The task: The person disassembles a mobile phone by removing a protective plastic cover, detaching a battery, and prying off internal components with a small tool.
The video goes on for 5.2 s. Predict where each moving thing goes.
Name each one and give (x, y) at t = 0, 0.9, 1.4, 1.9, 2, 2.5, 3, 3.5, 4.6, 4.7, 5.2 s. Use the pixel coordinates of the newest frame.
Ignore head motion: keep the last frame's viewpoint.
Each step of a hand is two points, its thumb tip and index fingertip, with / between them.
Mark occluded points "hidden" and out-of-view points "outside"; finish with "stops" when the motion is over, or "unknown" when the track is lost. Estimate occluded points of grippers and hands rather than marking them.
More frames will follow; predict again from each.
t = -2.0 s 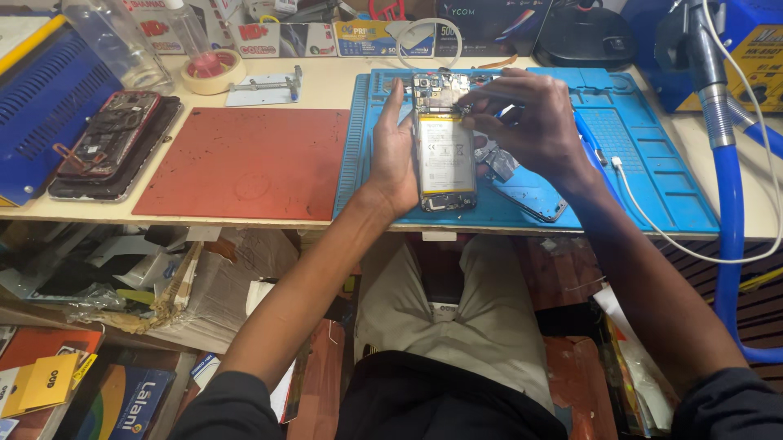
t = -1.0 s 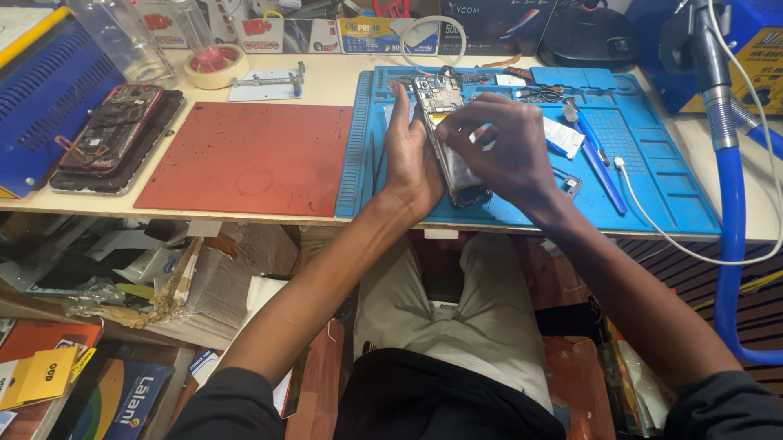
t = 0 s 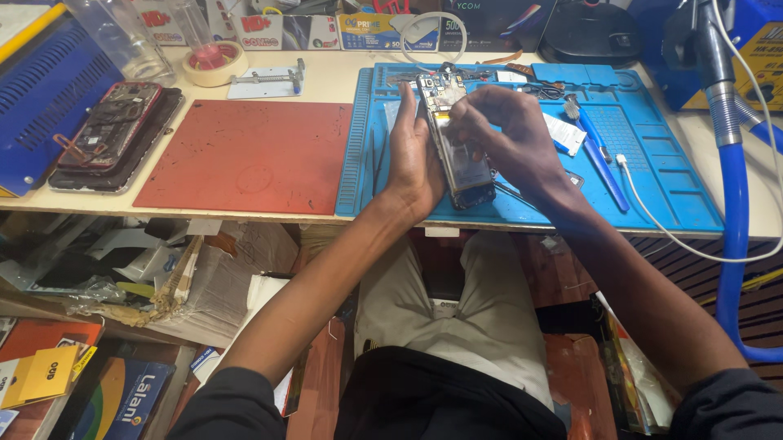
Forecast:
opened smartphone chassis: (454, 139) (458, 141) (458, 142) (457, 143) (457, 143) (453, 144) (438, 140) (428, 137) (434, 137) stops
phone battery with yellow edges: (464, 161) (464, 152) (463, 153) (462, 154) (462, 154) (455, 156) (442, 150) (431, 146) (435, 150) stops
small black plastic phone cover piece: (473, 198) (472, 201) (470, 203) (468, 203) (469, 203) (462, 204) (451, 198) (440, 190) (441, 195) stops
left hand: (400, 87)/(462, 100) (412, 87)/(473, 97) (417, 89)/(473, 98) (418, 89)/(474, 97) (421, 90)/(478, 100) (414, 94)/(473, 96) (392, 87)/(459, 98) (380, 90)/(443, 95) (390, 89)/(453, 96) stops
right hand: (455, 109)/(454, 122) (499, 67)/(489, 76) (503, 66)/(495, 73) (501, 68)/(497, 73) (494, 72)/(492, 80) (478, 89)/(476, 95) (486, 96)/(490, 95) (501, 113)/(504, 106) (483, 134)/(488, 124) (483, 133)/(489, 126) (491, 135)/(492, 126)

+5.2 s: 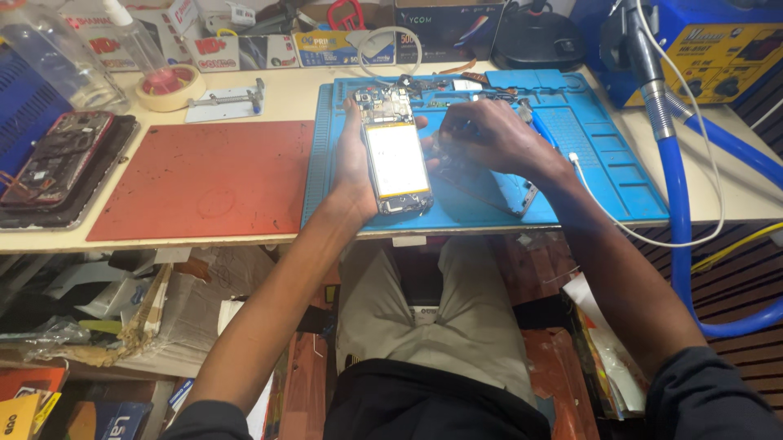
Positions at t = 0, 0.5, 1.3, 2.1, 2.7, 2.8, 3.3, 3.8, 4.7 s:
phone battery with yellow edges: (396, 159) (399, 157) (404, 164) (406, 163) (432, 119) (448, 109) (477, 113) (453, 131) (451, 135)
left hand: (346, 102)/(410, 108) (325, 103)/(415, 103) (338, 97)/(422, 104) (344, 93)/(421, 106) (348, 97)/(416, 104) (346, 96)/(416, 106) (345, 97)/(414, 102) (348, 98)/(410, 104) (355, 97)/(411, 102)
right hand: (446, 142)/(446, 133) (450, 139)/(452, 136) (449, 120)/(445, 114) (429, 121)/(429, 110) (451, 106)/(441, 83) (462, 97)/(441, 77) (471, 81)/(434, 89) (445, 111)/(426, 96) (451, 103)/(421, 96)

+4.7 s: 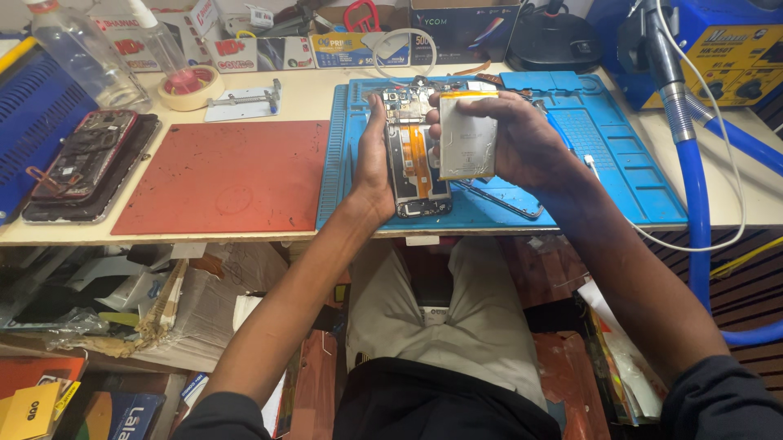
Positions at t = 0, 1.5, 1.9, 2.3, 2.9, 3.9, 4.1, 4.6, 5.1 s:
opened smartphone chassis: (417, 152) (416, 152) (418, 151) (417, 152) (416, 151) (416, 150) (413, 149) (393, 122) (427, 187)
phone battery with yellow edges: (467, 136) (468, 151) (471, 154) (472, 142) (463, 134) (481, 150) (484, 168) stops
small black plastic phone cover piece: (425, 208) (424, 208) (425, 207) (424, 208) (424, 207) (425, 206) (423, 204) (424, 179) (484, 174)
left hand: (371, 96)/(427, 102) (367, 94)/(437, 114) (368, 95)/(435, 112) (370, 95)/(429, 103) (370, 97)/(433, 105) (367, 97)/(434, 106) (363, 100)/(428, 104) (334, 87)/(402, 70) (426, 109)/(488, 136)
right hand: (468, 103)/(437, 96) (477, 117)/(451, 114) (479, 120)/(455, 116) (496, 77)/(442, 98) (475, 102)/(448, 82) (476, 138)/(477, 108) (480, 132)/(475, 110) (448, 146)/(439, 122) (469, 149)/(460, 125)

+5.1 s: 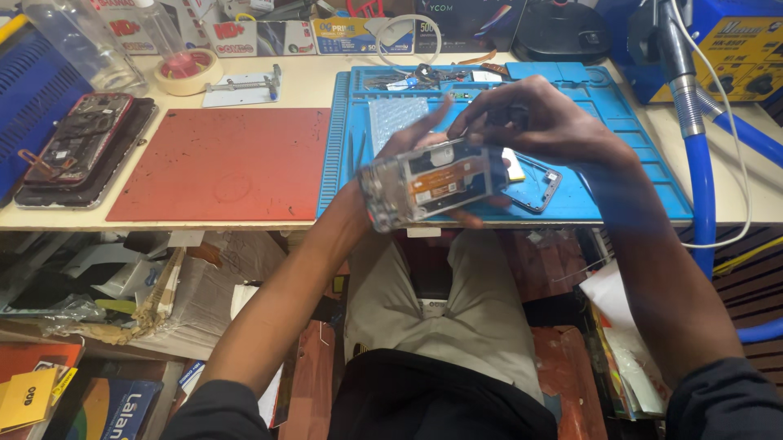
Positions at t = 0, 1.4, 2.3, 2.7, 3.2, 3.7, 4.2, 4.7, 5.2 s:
small black plastic phone cover piece: (494, 169) (450, 115) (447, 114) (450, 114) (500, 115) (500, 151) hidden hidden hidden
left hand: (436, 100)/(498, 130) (421, 98)/(462, 97) (434, 116)/(455, 103) (429, 112)/(459, 99) (405, 99)/(446, 93) (414, 100)/(454, 104) (413, 96)/(462, 101) (409, 93)/(466, 103) (411, 91)/(468, 96)
right hand: (478, 143)/(469, 118) (477, 125)/(475, 103) (469, 119)/(469, 80) (476, 113)/(477, 68) (511, 118)/(494, 106) (491, 125)/(482, 113) (452, 136)/(457, 126) (452, 140)/(457, 129) (454, 140)/(460, 132)

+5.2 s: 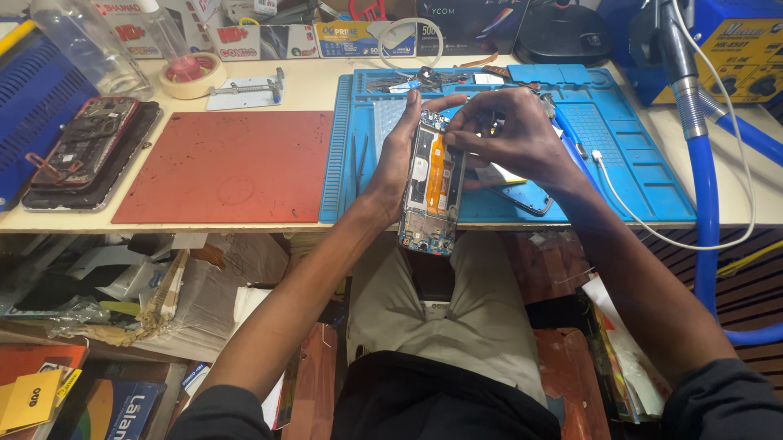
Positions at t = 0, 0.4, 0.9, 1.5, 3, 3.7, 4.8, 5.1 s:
left hand: (409, 93)/(466, 98) (410, 93)/(467, 98) (410, 94)/(467, 99) (404, 95)/(462, 96) (446, 147)/(466, 101) (445, 141)/(469, 105) (442, 144)/(473, 110) (440, 130)/(461, 110)
right hand: (452, 141)/(458, 133) (452, 141)/(458, 139) (451, 140)/(456, 138) (451, 141)/(448, 123) (457, 143)/(454, 121) (466, 141)/(458, 126) (464, 142)/(455, 125) (515, 77)/(503, 73)

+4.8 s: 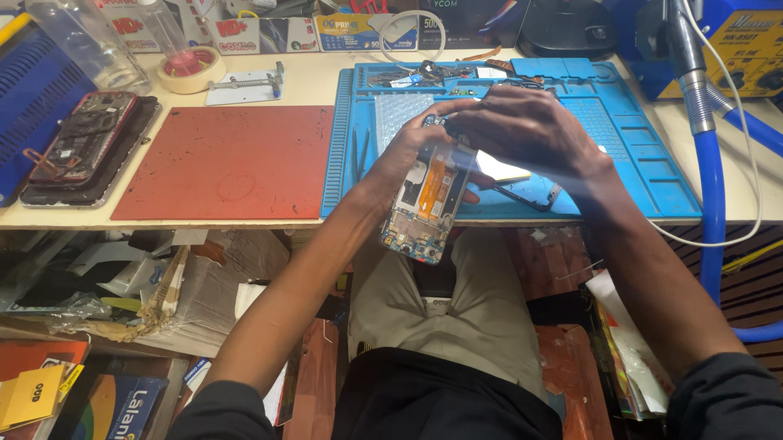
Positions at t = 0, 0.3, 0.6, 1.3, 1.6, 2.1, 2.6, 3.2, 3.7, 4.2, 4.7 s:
opened smartphone chassis: (429, 191) (433, 181) (404, 162) (323, 133) (338, 141) (355, 142) (383, 146) (423, 175) stops
black tweezers: (360, 153) (360, 153) (360, 153) (360, 153) (387, 137) (428, 113) (467, 90) (492, 74) (498, 81) (498, 85) (496, 88)
left hand: (445, 138)/(477, 103) (443, 123)/(465, 103) (406, 91)/(425, 88) (335, 74)/(356, 66) (351, 82)/(378, 71) (362, 81)/(393, 69) (386, 97)/(407, 68) (439, 131)/(454, 105) (436, 133)/(444, 104) stops
right hand: (468, 136)/(459, 118) (521, 69)/(509, 65) (493, 132)/(484, 113) (444, 169)/(421, 143) (428, 209)/(361, 192) (419, 198)/(389, 201) (508, 53)/(517, 26) (495, 72)/(498, 50) (483, 93)/(507, 70) (483, 93)/(505, 72) (481, 105)/(484, 89)

